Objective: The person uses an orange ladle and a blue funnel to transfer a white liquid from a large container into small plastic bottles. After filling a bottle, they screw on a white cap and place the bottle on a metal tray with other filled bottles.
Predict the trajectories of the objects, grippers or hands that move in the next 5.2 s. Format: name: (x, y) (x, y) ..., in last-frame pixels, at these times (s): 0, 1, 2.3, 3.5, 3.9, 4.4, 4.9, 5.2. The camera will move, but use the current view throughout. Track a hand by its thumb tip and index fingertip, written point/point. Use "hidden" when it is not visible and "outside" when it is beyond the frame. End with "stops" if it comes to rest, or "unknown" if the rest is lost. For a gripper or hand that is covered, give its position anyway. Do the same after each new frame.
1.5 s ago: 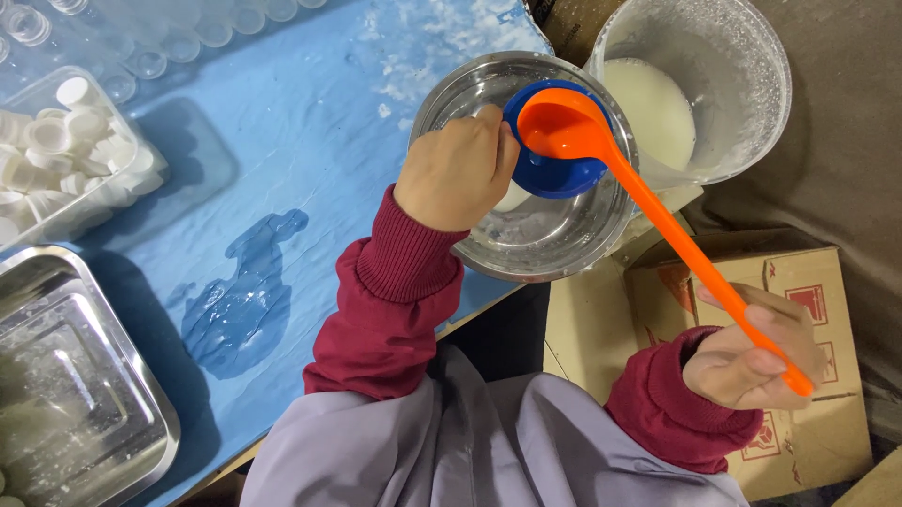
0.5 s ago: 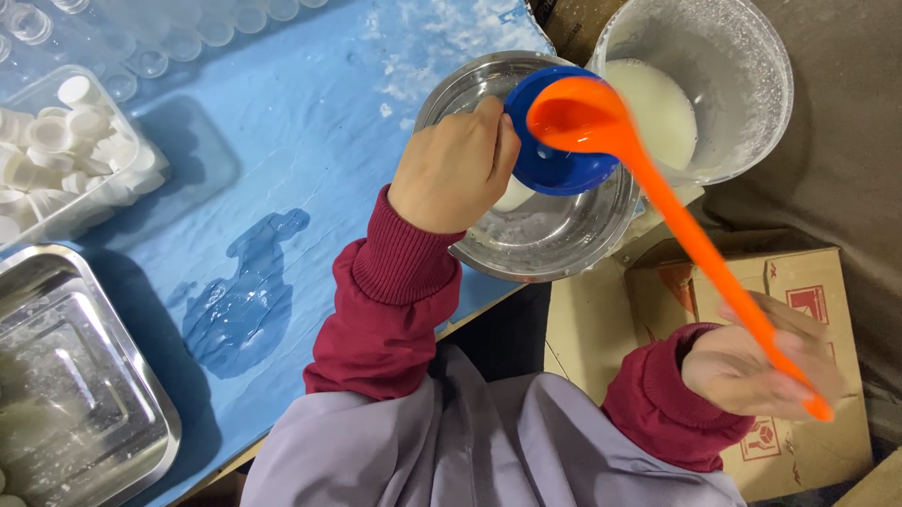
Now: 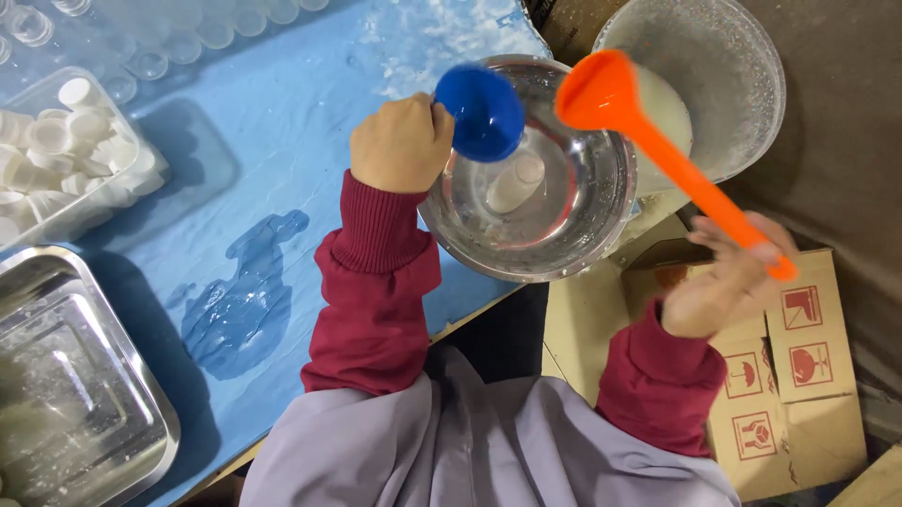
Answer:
orange ladle: (648, 138) (558, 145) stops
blue funnel: (478, 113) (480, 145) (494, 147) (508, 172) (512, 172) (494, 180) stops
small plastic bottle of white liquid: (514, 183) (514, 183) (554, 177) (569, 187) (569, 191) (434, 288) (60, 383) (12, 368)
left hand: (433, 108)/(420, 141) (462, 147)/(448, 132) (491, 155)/(480, 160) (506, 170)/(495, 181) (511, 175)/(498, 180) (485, 260)/(485, 176) (261, 306)/(204, 260) (169, 313)/(110, 285)
right hand: (774, 254)/(750, 221) (611, 186)/(635, 166) (537, 184)/(569, 157) (550, 190)/(586, 168) (552, 188)/(594, 174) (471, 233)/(518, 194) (190, 313)/(212, 257) (116, 317)/(121, 273)

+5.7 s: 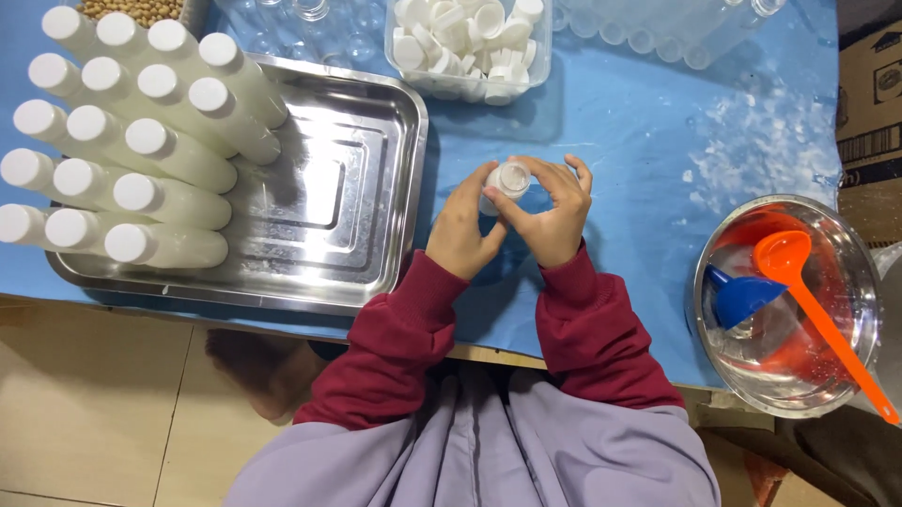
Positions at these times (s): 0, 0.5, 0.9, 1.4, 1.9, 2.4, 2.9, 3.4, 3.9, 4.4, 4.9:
white screw cap: hidden hidden hidden (500, 13) (570, 126) (560, 168) (519, 171) (515, 176) (513, 186) (509, 190) (503, 185)
left hand: (505, 213)/(495, 164) (516, 211)/(501, 158) (514, 203)/(506, 166) (513, 201)/(502, 165) (516, 202)/(502, 160) (523, 199)/(509, 159) (520, 198)/(508, 157) (522, 197)/(506, 156) (521, 206)/(508, 164) (516, 207)/(504, 167) (515, 201)/(499, 162)
right hand: (486, 188)/(512, 168) (484, 200)/(519, 154) (519, 49)/(528, 30) (488, 28)/outside (567, 152)/(555, 96) (544, 186)/(566, 143) (534, 188)/(503, 149) (526, 192)/(507, 161) (510, 204)/(518, 170) (504, 209)/(515, 175) (489, 211)/(503, 139)

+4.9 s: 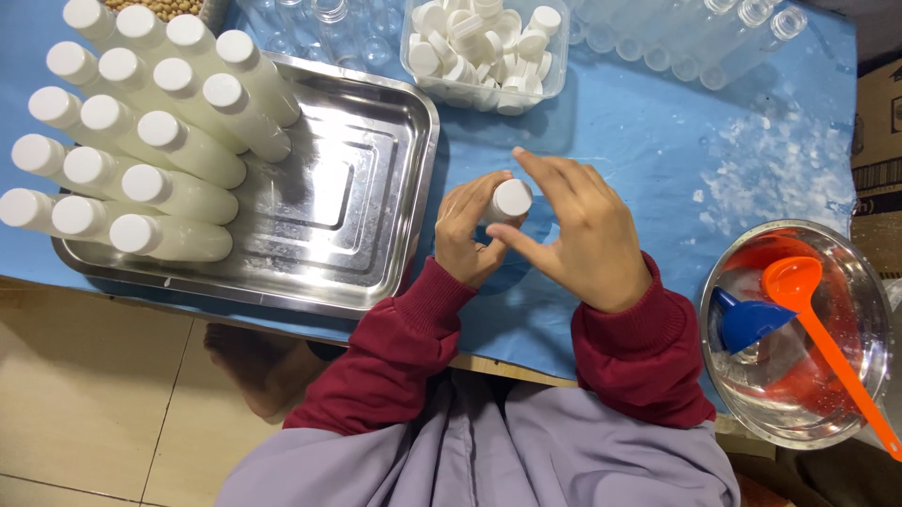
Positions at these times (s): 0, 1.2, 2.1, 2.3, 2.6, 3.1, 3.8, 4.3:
small plastic bottle of white liquid: (503, 208) (503, 220) (508, 228) (510, 228) (508, 229) (504, 226) (563, 188) (537, 198)
white screw cap: (512, 199) (514, 210) (517, 219) (518, 218) (515, 220) (509, 216) (603, 152) (567, 177)
left hand: (522, 215)/(509, 175) (526, 226)/(516, 188) (524, 234)/(517, 196) (522, 234)/(518, 199) (528, 235)/(518, 197) (522, 225)/(508, 193) (519, 243)/(501, 183) (496, 239)/(498, 190)
right hand: (496, 224)/(514, 154) (491, 211)/(540, 205) (481, 216)/(540, 219) (488, 207)/(539, 225) (490, 210)/(539, 216) (482, 218)/(532, 225) (611, 149)/(586, 156) (537, 190)/(564, 166)

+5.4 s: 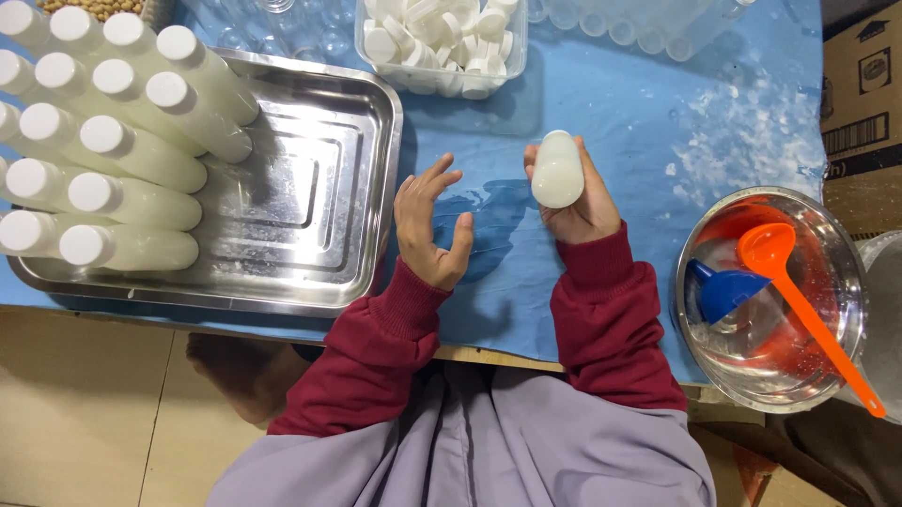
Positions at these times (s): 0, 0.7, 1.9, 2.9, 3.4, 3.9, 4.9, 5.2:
small plastic bottle of white liquid: (558, 170) (564, 164) (518, 179) (427, 224) (245, 208) (230, 176) (239, 156) (236, 151)
white screw cap: (558, 135) hidden (562, 142) (464, 195) (273, 176) (246, 150) (251, 133) (246, 128)
left hand: (467, 218)/(460, 179) (468, 216)/(462, 177) (469, 220)/(464, 178) (449, 266)/(404, 186) (258, 239)/(185, 181) (255, 199)/(206, 175) (262, 206)/(206, 177) (270, 213)/(204, 178)
right hand: (576, 138)/(545, 144) (577, 145)/(550, 150) (556, 146)/(542, 141) (419, 234)/(446, 178) (203, 230)/(212, 167) (185, 192)/(183, 143) (227, 191)/(239, 161) (234, 185)/(244, 155)

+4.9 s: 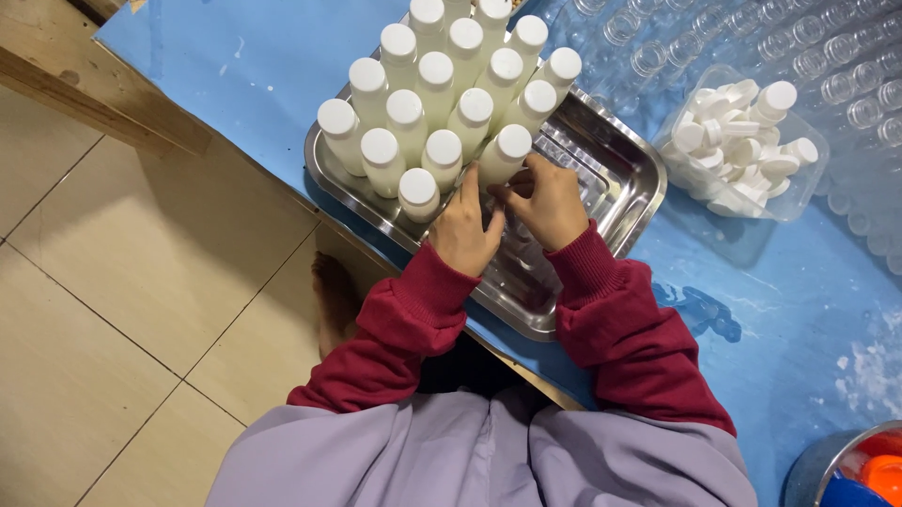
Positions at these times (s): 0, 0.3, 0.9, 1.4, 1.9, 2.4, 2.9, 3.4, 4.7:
white screw cap: (514, 141) (511, 134) (513, 120) stops
empty clear plastic bottle: hidden hidden hidden hidden hidden hidden outside outside (864, 320)
left hand: (498, 208)/(475, 163) (498, 216)/(473, 163) (496, 243)/(481, 204) (601, 257)/(609, 220) (823, 299)/(871, 269) (861, 282)/(877, 252) (865, 244)/(851, 235) (895, 237)/(870, 239) (831, 352)/(846, 314)
right hand: (489, 185)/(507, 165) (491, 181)/(510, 160) (496, 209)/(511, 191) (607, 258)/(616, 239) (859, 331)/(864, 324) (896, 294)/outside (892, 276)/outside (896, 263)/outside (787, 325)/(870, 323)

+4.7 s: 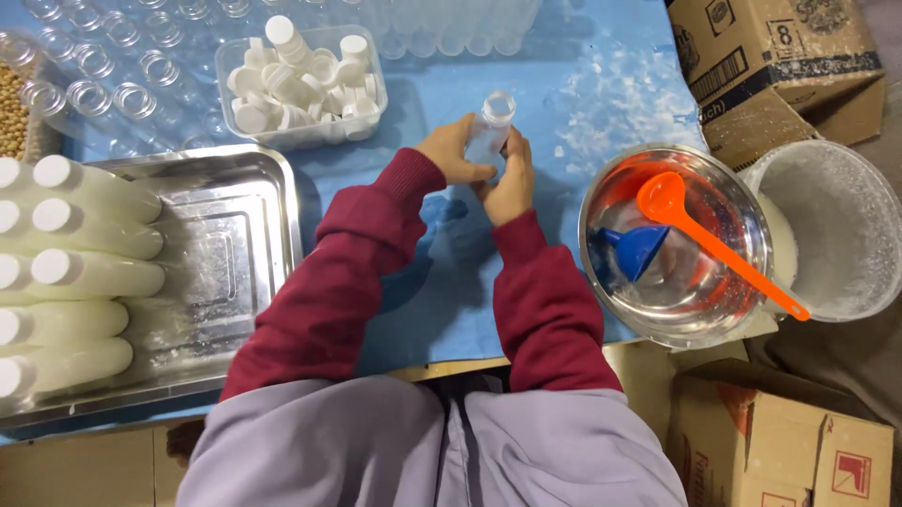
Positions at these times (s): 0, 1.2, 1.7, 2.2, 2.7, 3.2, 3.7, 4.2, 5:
orange ladle: (703, 237) (703, 237) (703, 237) (703, 237) (703, 237) (703, 237) (703, 237) (732, 272) (818, 243)
blue funnel: (633, 248) (639, 246) (628, 246) (664, 191) (710, 193) (755, 231) (710, 237) stops
empty clear plastic bottle: (489, 130) (769, 275) (785, 265) (746, 256) (686, 259) (701, 261) (693, 277) hidden hidden
left hand: (496, 170)/(487, 132) (644, 269)/(627, 240) (638, 237)/(617, 238) (643, 179)/(627, 185) (674, 175)/(661, 182) (721, 208)/(704, 215) (683, 209)/(662, 216) (676, 211)/(652, 222) (690, 208)/(658, 219)
right hand: (470, 173)/(500, 126) (747, 281)/(801, 262) (763, 269)/(819, 252) (723, 259)/(773, 245) (657, 257)/(695, 244) (666, 247)/(721, 234) (657, 262)/(707, 249) (766, 290)/(785, 297) (868, 353)/(852, 318)

